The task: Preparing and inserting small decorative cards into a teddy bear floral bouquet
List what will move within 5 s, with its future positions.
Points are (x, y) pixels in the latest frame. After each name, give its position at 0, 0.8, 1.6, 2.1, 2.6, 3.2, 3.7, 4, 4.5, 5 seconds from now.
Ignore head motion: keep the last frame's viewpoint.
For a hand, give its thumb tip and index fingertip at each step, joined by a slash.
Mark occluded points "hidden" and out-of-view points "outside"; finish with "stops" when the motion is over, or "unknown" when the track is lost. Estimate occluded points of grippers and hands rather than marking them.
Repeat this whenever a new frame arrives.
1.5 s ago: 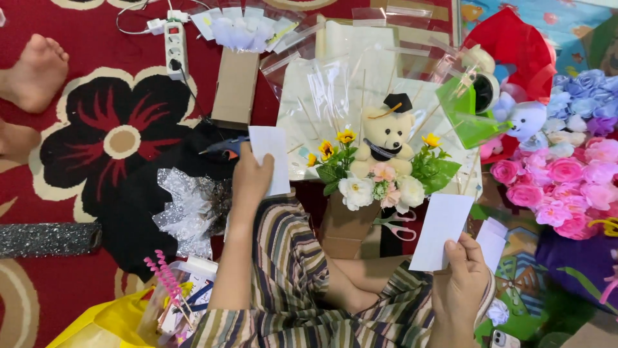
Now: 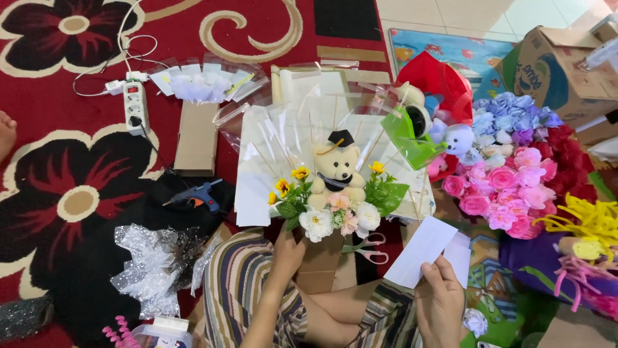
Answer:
white paper card: (422, 251) (463, 212) (450, 95) (431, 74) (416, 78) (411, 83) (408, 86) (403, 84) (400, 88) (397, 83)
left hand: (311, 229)/(301, 213) (312, 251)/(291, 229) (383, 104)/(392, 95) (379, 105)/(382, 104) (380, 96)/(382, 99) (383, 93)/(384, 96) (380, 99)/(382, 100) (374, 96)/(375, 98) stops
right hand: (426, 264)/(429, 249) (456, 223)/(463, 215) (444, 112)/(448, 112) (430, 89)/(443, 87) (414, 94)/(424, 86) (413, 97)/(421, 88) (413, 103)/(414, 88) (409, 96)/(408, 82) (408, 101)/(406, 85) (403, 95)/(399, 79)

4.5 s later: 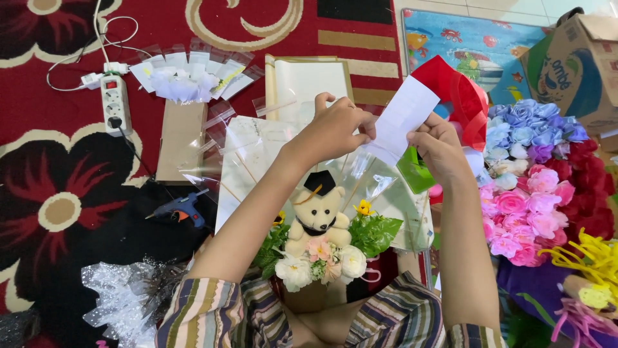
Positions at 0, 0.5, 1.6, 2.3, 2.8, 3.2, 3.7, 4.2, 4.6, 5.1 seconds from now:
white paper card: (402, 120) (398, 122) (383, 143) (372, 165) (371, 168) (369, 171) (367, 179) (368, 178) (366, 182) (364, 185)
right hand: (411, 137)/(409, 116) (403, 138)/(401, 117) (406, 122)/(405, 110) (399, 147)/(395, 135) (397, 148)/(396, 140) (392, 154)/(391, 147) (405, 162)/(385, 158) (414, 147)/(383, 153) (406, 151)/(377, 159) (428, 143)/(374, 169)

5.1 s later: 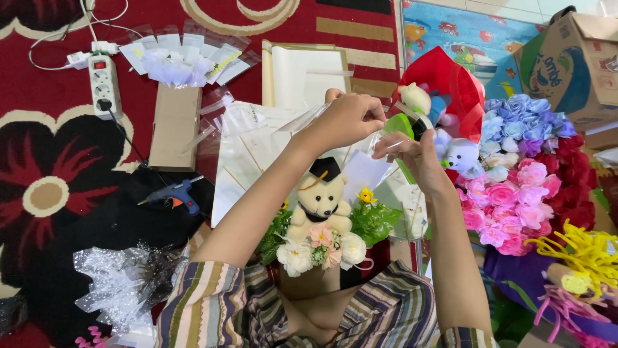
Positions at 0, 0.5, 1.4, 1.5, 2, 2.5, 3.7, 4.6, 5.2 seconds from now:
white paper card: hidden hidden hidden hidden hidden hidden (189, 270) (357, 298) (419, 244)
left hand: (382, 126)/(381, 126) (383, 129)/(386, 120) (225, 236)/(192, 225) (219, 237)/(195, 226) (206, 242)/(200, 243) (193, 246)/(195, 247) (157, 300)/(171, 290) (323, 298)/(325, 299) (348, 282)/(351, 269)
right hand: (432, 131)/(376, 157) (438, 128)/(390, 135) (239, 300)/(230, 300) (224, 302)/(219, 301) (228, 285)/(223, 284) (223, 281)/(221, 274) (199, 266)/(203, 249) (396, 274)/(394, 270) (459, 224)/(460, 218)

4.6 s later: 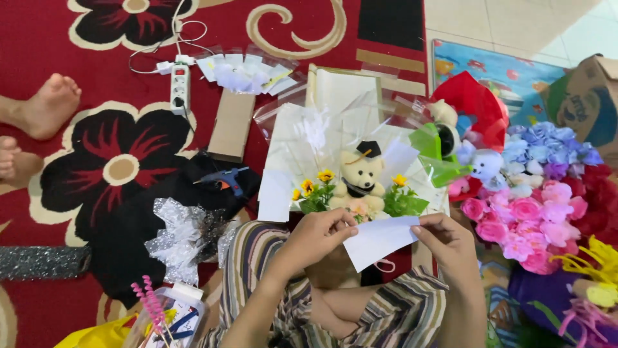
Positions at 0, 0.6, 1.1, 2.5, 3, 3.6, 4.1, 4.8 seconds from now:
white paper card: (381, 241) (436, 205) (442, 121) (415, 89) (409, 90) (401, 87) (395, 87) (381, 108)
left hand: (355, 230)/(355, 235) (379, 206)/(381, 203) (390, 117)/(395, 116) (384, 99)/(383, 99) (383, 100)/(383, 100) (384, 96)/(385, 101) (371, 102)/(374, 101) (372, 100)/(371, 97)
right hand: (416, 228)/(415, 225) (472, 187)/(473, 184) (475, 117)/(476, 110) (437, 76)/(439, 71) (429, 71)/(430, 65) (416, 58)/(410, 62) (413, 57)/(406, 60) (390, 82)/(384, 83)

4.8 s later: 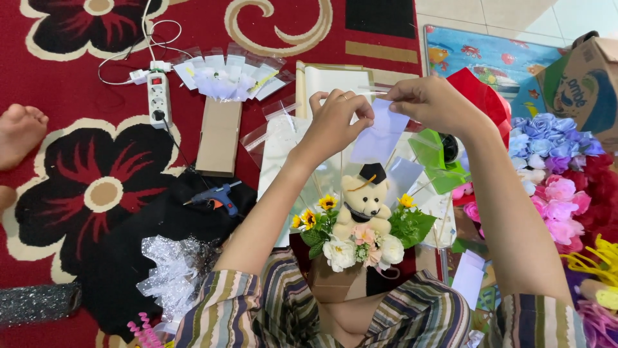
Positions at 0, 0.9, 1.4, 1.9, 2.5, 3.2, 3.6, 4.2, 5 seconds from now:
white paper card: (380, 131) (371, 155) (368, 159) stops
white paper card: hidden hidden hidden hidden hidden (262, 222) (276, 241) (373, 195) (349, 106)
left hand: (369, 124)/(369, 121) (371, 122)/(370, 120) (372, 122)/(372, 120) (359, 119)/(358, 90) (274, 228)/(251, 210) (254, 229)/(250, 238) (265, 258)/(273, 244) (304, 190)/(310, 175) (312, 143)/(313, 138)
right hand: (390, 107)/(383, 106) (403, 106)/(382, 132) (395, 109)/(374, 144) (421, 104)/(404, 97) (344, 290)/(332, 284) (325, 303)/(316, 295) (336, 293)/(326, 279) (398, 200)/(395, 188) (370, 111)/(366, 99)

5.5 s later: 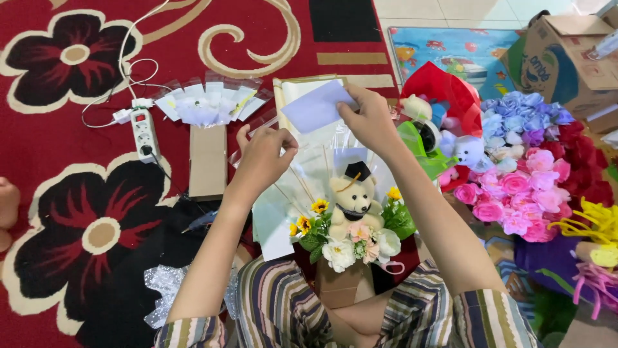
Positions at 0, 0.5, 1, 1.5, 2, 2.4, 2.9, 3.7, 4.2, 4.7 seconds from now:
white paper card: (318, 106) (303, 105) (296, 114) (293, 120) (291, 125) (286, 126) (284, 127) (285, 137) (288, 153) (287, 164)
left hand: (293, 151)/(295, 149) (291, 148)/(287, 145) (277, 151)/(276, 149) (276, 145)/(275, 145) (278, 144)/(277, 146) (277, 154)/(280, 130) (268, 153)/(264, 128) (268, 156)/(266, 132) stops
right hand: (340, 106)/(334, 98) (325, 100)/(317, 93) (315, 104)/(308, 101) (307, 110)/(301, 111) (301, 106)/(311, 114) (293, 103)/(298, 113) (290, 103)/(291, 113) (289, 120)/(280, 113) (290, 132)/(279, 128) (289, 130)/(283, 132)

